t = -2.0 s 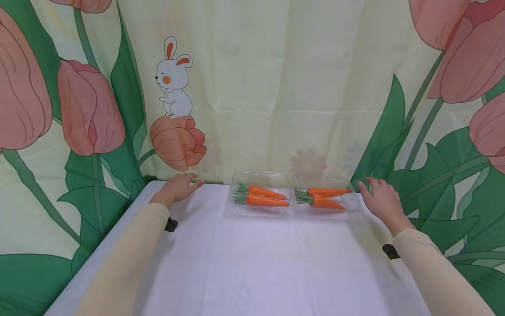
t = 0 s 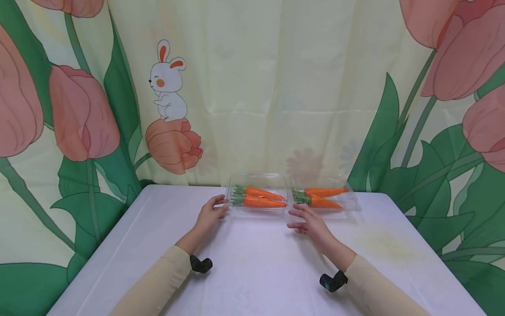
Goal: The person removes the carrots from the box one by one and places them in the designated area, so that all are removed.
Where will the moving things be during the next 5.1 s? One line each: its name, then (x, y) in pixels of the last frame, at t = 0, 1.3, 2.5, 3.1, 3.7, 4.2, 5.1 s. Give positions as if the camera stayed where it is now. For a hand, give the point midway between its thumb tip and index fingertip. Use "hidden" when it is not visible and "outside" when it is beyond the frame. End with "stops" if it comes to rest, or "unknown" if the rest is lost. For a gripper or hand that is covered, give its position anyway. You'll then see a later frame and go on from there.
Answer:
clear plastic clamshell box: (258, 197) (264, 206) (266, 215) (266, 216) (267, 217) stops
orange toy carrot: (261, 193) (268, 203) (268, 212) (268, 213) (269, 213) stops
orange toy carrot: (262, 202) (269, 212) (269, 223) (269, 225) (270, 225) (271, 226) (271, 229)
left hand: (228, 202) (233, 213) (233, 224) (233, 228) (235, 233) (233, 233) (230, 216)
right hand: (299, 209) (301, 210) (302, 228) (304, 232) (304, 231) (306, 232) (306, 236)

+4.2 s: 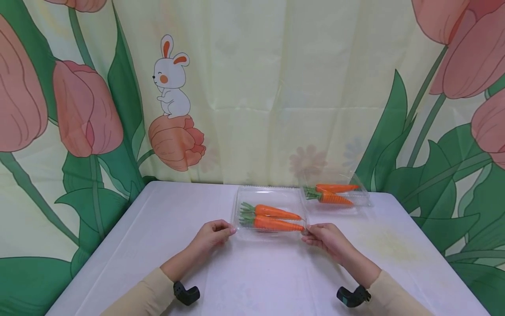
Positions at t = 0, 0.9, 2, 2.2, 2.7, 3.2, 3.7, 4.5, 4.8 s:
clear plastic clamshell box: (270, 216) (270, 219) (270, 221) (271, 222) (270, 224) (269, 226) (269, 228) (268, 234) (268, 236)
orange toy carrot: (273, 212) (273, 215) (273, 218) (273, 219) (273, 222) (272, 226) (272, 228) (272, 236) (272, 237)
orange toy carrot: (274, 224) (273, 228) (274, 231) (275, 232) (273, 236) (273, 240) (273, 242) (272, 252) (272, 253)
left hand: (236, 230) (233, 214) (234, 216) (234, 216) (233, 218) (232, 221) (232, 223) (230, 228) (230, 230)
right hand: (309, 231) (308, 235) (313, 223) (314, 215) (315, 202) (316, 197) (316, 187) (310, 192) (308, 195)

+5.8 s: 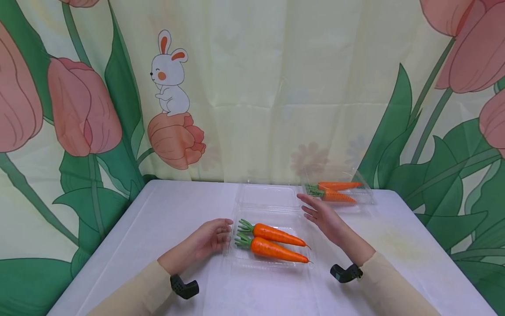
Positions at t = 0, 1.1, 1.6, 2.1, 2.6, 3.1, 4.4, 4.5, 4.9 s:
orange toy carrot: (273, 234) (273, 234) (273, 234) (273, 234) (274, 234) (274, 233) (277, 214) (277, 213) (283, 207)
left hand: (232, 225) (237, 213) stops
right hand: (306, 196) (302, 203) (284, 226) (277, 236) (277, 238) (279, 238) (281, 215) (282, 213) (288, 208)

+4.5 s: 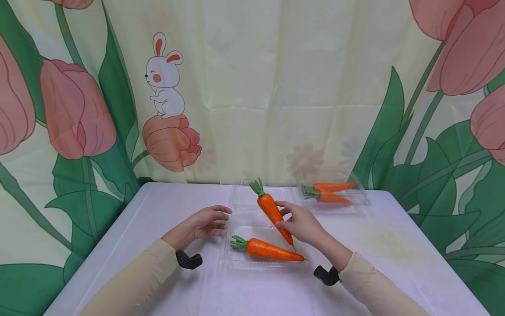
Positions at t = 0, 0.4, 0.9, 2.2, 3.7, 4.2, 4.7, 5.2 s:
orange toy carrot: (273, 214) (279, 209) (283, 209) (302, 214) (322, 244) stops
right hand: (278, 215) (284, 210) (289, 210) (307, 215) (329, 244) (330, 242) (332, 239) (331, 236)

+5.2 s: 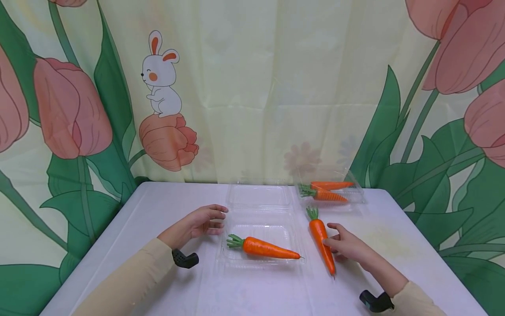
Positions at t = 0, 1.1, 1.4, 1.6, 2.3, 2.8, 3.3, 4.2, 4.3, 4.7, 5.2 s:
right hand: (329, 234) (326, 220) (318, 218) (311, 217) (284, 213) (264, 222) (255, 235) (250, 248) (250, 249) (250, 249) (252, 245)

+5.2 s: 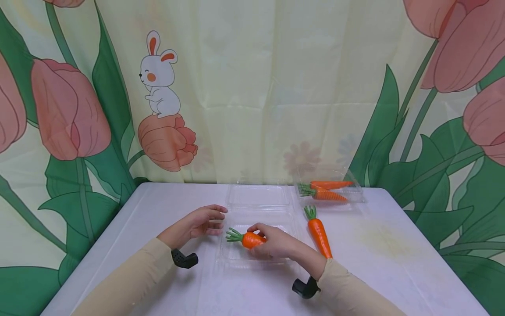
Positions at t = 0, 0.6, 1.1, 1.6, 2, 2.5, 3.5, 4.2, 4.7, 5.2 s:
orange toy carrot: (264, 244) (265, 240) (268, 234) (274, 232) (280, 230) (288, 227) (308, 228) (320, 234) (330, 238) (337, 242)
right hand: (252, 245) (253, 239) (256, 232) (263, 227) (271, 224) (277, 221) (297, 218) (313, 221) (327, 223) (335, 226)

